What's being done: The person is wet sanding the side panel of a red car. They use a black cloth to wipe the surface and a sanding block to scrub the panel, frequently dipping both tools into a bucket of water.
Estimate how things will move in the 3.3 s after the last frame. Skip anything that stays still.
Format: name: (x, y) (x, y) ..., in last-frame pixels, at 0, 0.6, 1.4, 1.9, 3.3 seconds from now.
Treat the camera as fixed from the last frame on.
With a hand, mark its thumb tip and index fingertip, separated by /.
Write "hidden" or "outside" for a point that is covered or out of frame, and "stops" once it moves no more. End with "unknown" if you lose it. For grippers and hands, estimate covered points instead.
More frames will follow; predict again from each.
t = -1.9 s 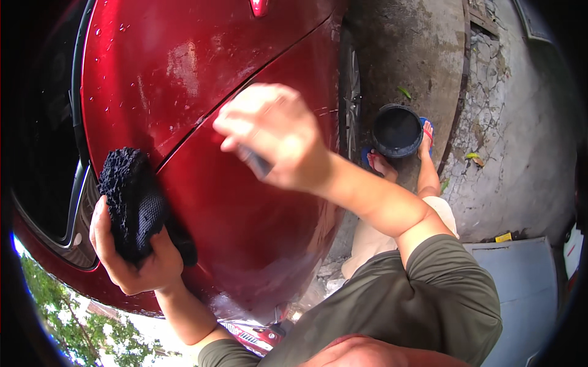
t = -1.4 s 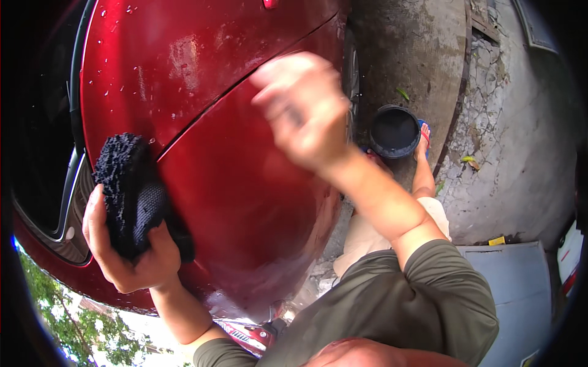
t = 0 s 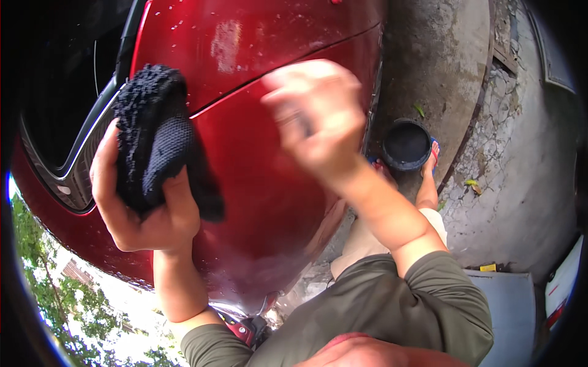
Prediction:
black microfiber cloth: (158, 138) (146, 154) (125, 166) (121, 171) (134, 157)
dark sandpaper sanding block: (301, 121) (354, 88) (338, 100) (350, 96) (337, 81)
left hand: (157, 148)/(102, 131) (151, 164)/(105, 151) (132, 180)/(83, 174) (129, 182)/(82, 177) (138, 168)/(100, 158)
right hand: (279, 96)/(275, 96) (332, 75)/(335, 74) (334, 66)/(336, 65) (326, 119)/(338, 78) (306, 102)/(325, 64)

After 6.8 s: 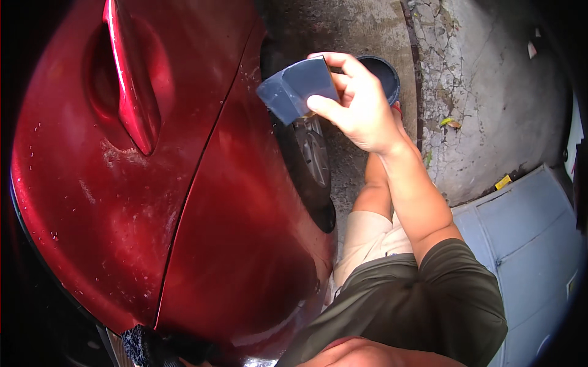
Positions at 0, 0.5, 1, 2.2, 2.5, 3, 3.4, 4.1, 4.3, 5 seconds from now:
black microfiber cloth: hidden hidden (156, 346) (180, 358) (324, 259) (435, 167) (438, 218) (406, 104) (395, 99) (369, 90)
dark sandpaper sanding block: (298, 89) (330, 84) (267, 133) (388, 120) (463, 87) (439, 125) (475, 190) outside outside hidden
right hand: (313, 96)/(310, 66) (341, 76)/(337, 65) (269, 156)/(265, 131) (403, 127)/(379, 80) (472, 91)/(442, 62) (451, 143)/(423, 123) (480, 198)/(451, 194) outside outside (377, 70)/(376, 77)

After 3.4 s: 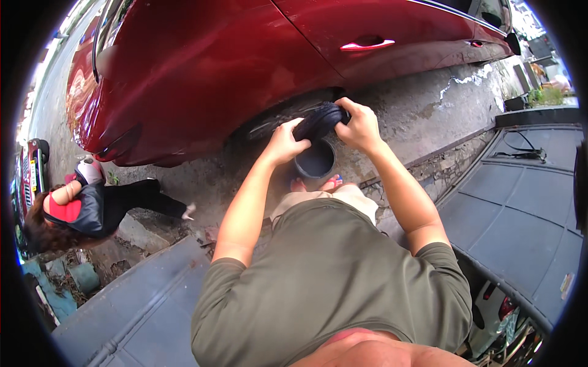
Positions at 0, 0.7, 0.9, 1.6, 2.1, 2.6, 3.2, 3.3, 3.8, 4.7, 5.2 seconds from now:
black microfiber cloth: (317, 122) (322, 153) (319, 153) (311, 153) (307, 153) (301, 156) (325, 96) (339, 93) (281, 79) outside (290, 3)
dark sandpaper sanding block: (342, 116) (398, 146) (414, 176) hidden hidden (335, 127) (341, 109) (320, 90) (316, 107) (275, 84) (334, 79)
left hand: (311, 147)/(311, 119) (326, 157)/(316, 154) (316, 188)/(303, 187) (317, 164)/(312, 168) (302, 153)/(298, 158) (304, 148)/(295, 151) (341, 93)/(326, 89) (349, 100)/(330, 94) (293, 86)/(274, 66) (281, 13)/(285, 6) (287, 16)/(292, 6)
right hand: (339, 121)/(339, 106) (399, 139)/(397, 143) (415, 165)/(414, 166) (325, 157)/(319, 159) (315, 149)/(312, 148) (336, 128)/(328, 126) (343, 91)/(332, 92) (340, 80)/(326, 82) (329, 97)/(320, 94) (264, 83)/(284, 70) (314, 69)/(335, 72)

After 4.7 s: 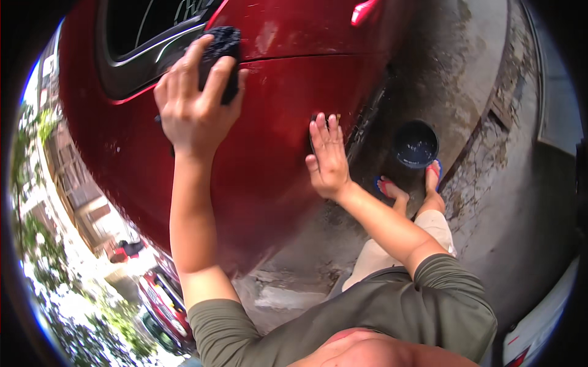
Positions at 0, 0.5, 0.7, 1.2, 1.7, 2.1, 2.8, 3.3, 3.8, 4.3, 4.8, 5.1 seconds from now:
black microfiber cloth: (219, 62) (235, 50) (228, 54) (224, 54) (233, 60) (228, 67) (248, 50) (261, 50) (270, 59) (255, 63) stops
dark sandpaper sanding block: (323, 136) (373, 70) (343, 99) (350, 89) (377, 73) (403, 70) (371, 74) (317, 74) (330, 91) (349, 89) stops
left hand: (242, 71)/(233, 62) (253, 64)/(243, 49) (250, 62)/(239, 49) (247, 63)/(237, 51) (254, 75)/(243, 62) (253, 79)/(241, 66) (278, 69)/(260, 64) (283, 77)/(263, 70) (286, 83)/(260, 80) (269, 72)/(245, 78) (267, 69)/(241, 76) (265, 69)/(240, 77)
right hand: (312, 144)/(319, 113) (345, 77)/(366, 60) (330, 94)/(351, 74) (335, 93)/(354, 72) (363, 91)/(376, 72) (394, 83)/(410, 68) (378, 73)/(374, 49) (322, 73)/(314, 56) (339, 95)/(347, 90) (334, 99)/(349, 79) (344, 99)/(357, 80) (347, 104)/(356, 82)

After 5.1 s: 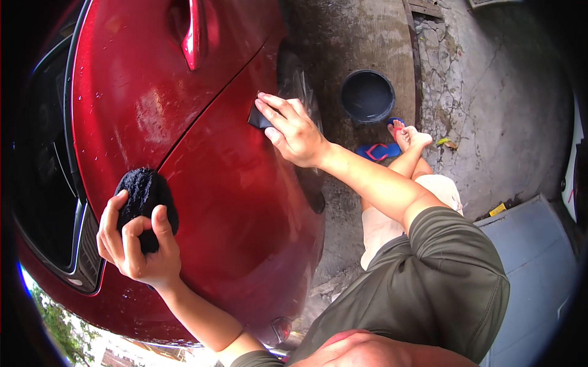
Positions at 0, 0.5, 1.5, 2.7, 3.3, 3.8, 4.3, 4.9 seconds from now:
black microfiber cloth: (147, 206) (145, 209) (144, 208) (87, 148) stops
dark sandpaper sanding block: (264, 116) (267, 107) (269, 78) (272, 108) (267, 103) (261, 105) (246, 109) (231, 131)
left hand: (158, 203)/(148, 229) (157, 211)/(146, 234) (154, 209)/(144, 230) (96, 140)/(75, 130) (96, 139)/(75, 129) (95, 138)/(74, 129) (97, 139)/(76, 129) (101, 137)/(79, 126)
right hand: (270, 132)/(260, 104) (267, 123)/(262, 94) (260, 64)/(263, 67) (265, 87)/(273, 90) (259, 76)/(266, 81) (255, 79)/(265, 84) (241, 85)/(253, 87) (228, 97)/(243, 98)

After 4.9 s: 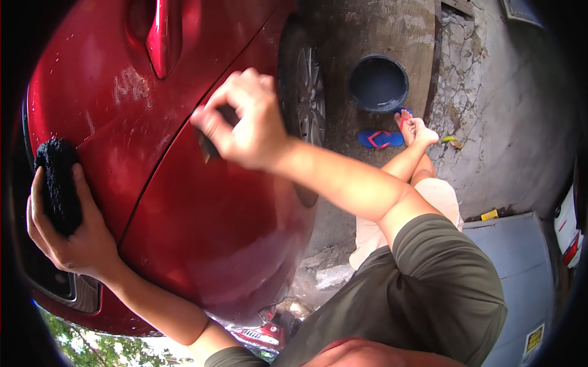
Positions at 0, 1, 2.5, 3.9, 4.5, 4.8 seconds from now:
black microfiber cloth: (59, 183) (63, 175) (68, 171) (82, 184) (75, 227) (76, 237)
dark sandpaper sanding block: (215, 138) (226, 115) (256, 126) (71, 114) (71, 173) (93, 218)
left hand: (68, 168)/(42, 167) (69, 162)/(42, 159) (80, 155)/(49, 157) (81, 178)/(82, 153) (46, 191)/(51, 165) (64, 199)/(67, 192)
right hand: (212, 95)/(230, 95) (214, 110)/(220, 96) (247, 117)/(261, 99) (52, 66)/(77, 44) (52, 156)/(47, 143) (62, 220)/(64, 201)

